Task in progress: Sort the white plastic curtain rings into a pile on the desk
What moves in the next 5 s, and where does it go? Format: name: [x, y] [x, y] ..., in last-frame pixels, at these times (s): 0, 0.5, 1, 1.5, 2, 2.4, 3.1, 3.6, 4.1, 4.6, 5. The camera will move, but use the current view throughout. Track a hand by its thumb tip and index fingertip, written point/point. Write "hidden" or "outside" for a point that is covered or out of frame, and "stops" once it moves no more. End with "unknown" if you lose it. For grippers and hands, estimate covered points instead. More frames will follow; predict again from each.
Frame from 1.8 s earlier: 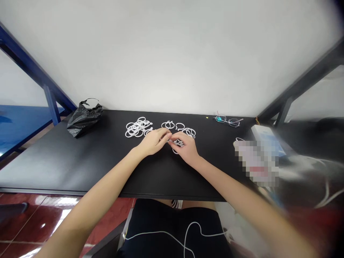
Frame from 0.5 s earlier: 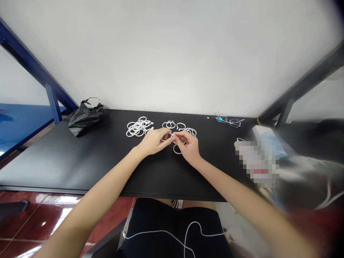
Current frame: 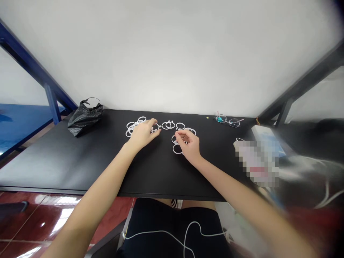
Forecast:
left hand: [161, 130]/[158, 125] [154, 128]/[153, 125] [172, 140]/[173, 138] [176, 147]/[179, 144] [171, 144]/[174, 144] [171, 139]/[172, 139] [169, 139]/[168, 139] [168, 138]/[168, 138] [169, 141]/[168, 141] stops
right hand: [176, 134]/[175, 135] [176, 135]/[175, 135] [180, 133]/[179, 132] [182, 130]/[181, 131] [184, 128]/[183, 129] [183, 128]/[183, 129] [178, 140]/[175, 136] [181, 134]/[178, 132] [183, 131]/[180, 129] [183, 129]/[180, 130] [185, 123]/[179, 128]

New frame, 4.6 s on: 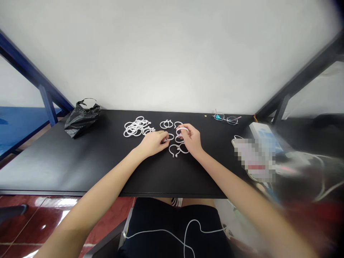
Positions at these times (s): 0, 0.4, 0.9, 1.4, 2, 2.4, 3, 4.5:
white plastic curtain ring: [169, 137] [169, 137] [169, 136] [168, 134] [170, 129] [175, 129] [174, 131] [144, 125]
white plastic curtain ring: [182, 130] [184, 129] [177, 133] [173, 138] [170, 139] stops
left hand: [168, 141]/[167, 141] [167, 141]/[166, 142] [167, 141]/[166, 141] [166, 138]/[166, 138] [166, 133]/[167, 132] [172, 136]/[169, 132] [172, 136]/[167, 133] [145, 127]/[147, 127]
right hand: [181, 128]/[178, 129] [183, 121]/[177, 127] [175, 130]/[175, 130] [177, 134]/[176, 130] [177, 132]/[176, 131] [177, 130]/[175, 125] [176, 130]/[174, 128] [178, 137]/[174, 134]

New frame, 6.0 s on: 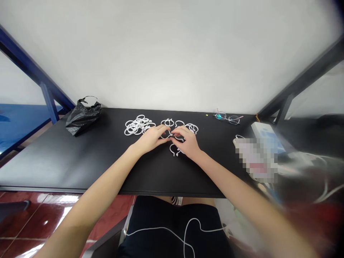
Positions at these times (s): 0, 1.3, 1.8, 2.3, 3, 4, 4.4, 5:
white plastic curtain ring: [166, 134] [150, 125] [149, 125] [150, 126] hidden hidden hidden hidden
white plastic curtain ring: [180, 138] [180, 138] [180, 138] [178, 137] [171, 134] [171, 134] [169, 135] [167, 134]
left hand: [171, 139]/[171, 132] [154, 126]/[151, 123] [153, 127]/[150, 123] [154, 126]/[153, 124] [172, 136]/[168, 139] [173, 133]/[171, 132] [173, 135]/[168, 135] [173, 137]/[171, 134]

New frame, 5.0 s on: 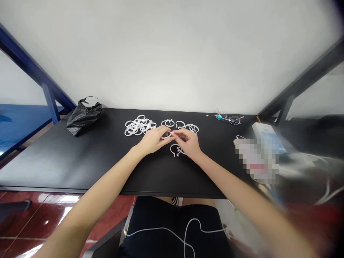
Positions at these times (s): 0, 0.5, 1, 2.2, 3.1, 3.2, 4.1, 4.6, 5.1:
white plastic curtain ring: [167, 135] [168, 131] [154, 128] hidden hidden hidden hidden hidden hidden
white plastic curtain ring: [175, 150] [175, 150] [175, 150] [172, 140] [172, 133] [172, 133] [175, 133] [175, 132] [147, 124]
left hand: [173, 138]/[171, 134] [171, 134]/[171, 129] [159, 128]/[155, 121] [176, 146]/[177, 139] [176, 140]/[174, 137] [176, 140]/[173, 137] [175, 142]/[174, 143] [177, 140]/[173, 140] [146, 124]/[146, 124]

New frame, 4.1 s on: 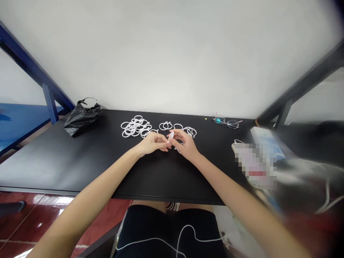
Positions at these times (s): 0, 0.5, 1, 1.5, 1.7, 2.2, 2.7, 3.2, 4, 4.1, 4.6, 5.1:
white plastic curtain ring: [171, 136] [171, 135] [144, 126] [144, 127] [145, 126] hidden hidden hidden hidden hidden hidden hidden
white plastic curtain ring: [178, 146] [178, 146] [178, 146] [177, 143] [178, 143] [172, 139] [170, 138] [170, 137] [150, 131] [150, 131] hidden hidden
white plastic curtain ring: [178, 128] [178, 128] [178, 128] [178, 128] [178, 128] [178, 128] [178, 128] [178, 128] [178, 128] [178, 128] [175, 133] [175, 136]
left hand: [172, 144]/[170, 146] [173, 143]/[170, 143] [144, 126]/[143, 126] [143, 127]/[143, 127] [145, 127]/[145, 126] [174, 145]/[176, 136] [173, 142]/[173, 136] [174, 142]/[173, 138] [153, 131]/[152, 126] [153, 130]/[152, 127] [153, 131]/[152, 127] [163, 133]/[164, 126]
right hand: [169, 140]/[169, 132] [170, 139]/[170, 131] [172, 139]/[172, 140] [173, 143]/[170, 141] [172, 141]/[170, 141] [175, 134]/[176, 135] [171, 137]/[170, 136] [172, 136]/[170, 137] [173, 141]/[172, 135] [172, 141]/[171, 133] [175, 139]/[171, 135] [172, 137]/[169, 136]

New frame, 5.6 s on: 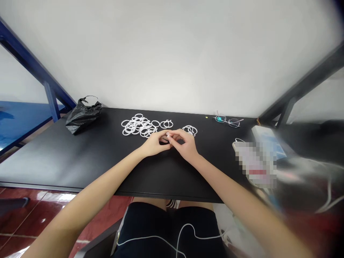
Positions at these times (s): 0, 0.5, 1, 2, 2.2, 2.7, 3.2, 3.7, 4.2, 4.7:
white plastic curtain ring: [168, 135] [164, 138] [165, 140] [162, 142] [166, 135] [172, 134] [149, 121] [147, 126] hidden hidden
white plastic curtain ring: [164, 125] [164, 125] [164, 125] [164, 125] [164, 125] [164, 125] [164, 125] [164, 125] [164, 125] [169, 133]
white plastic curtain ring: [169, 124] [169, 124] [169, 124] [169, 124] [169, 124] [169, 124] [169, 124] [169, 124] [169, 124] [173, 136]
left hand: [172, 145]/[176, 134] [170, 141]/[168, 146] [169, 140]/[168, 143] [167, 143]/[166, 146] [169, 141]/[170, 135] [173, 137]/[170, 140] [149, 124]/[149, 126] [150, 127]/[149, 127] [171, 139]/[172, 130] [171, 143]/[174, 139]
right hand: [169, 138]/[167, 136] [169, 137]/[168, 136] [169, 137]/[167, 136] [166, 141]/[164, 143] [172, 135]/[170, 136] [175, 130]/[176, 131] stops

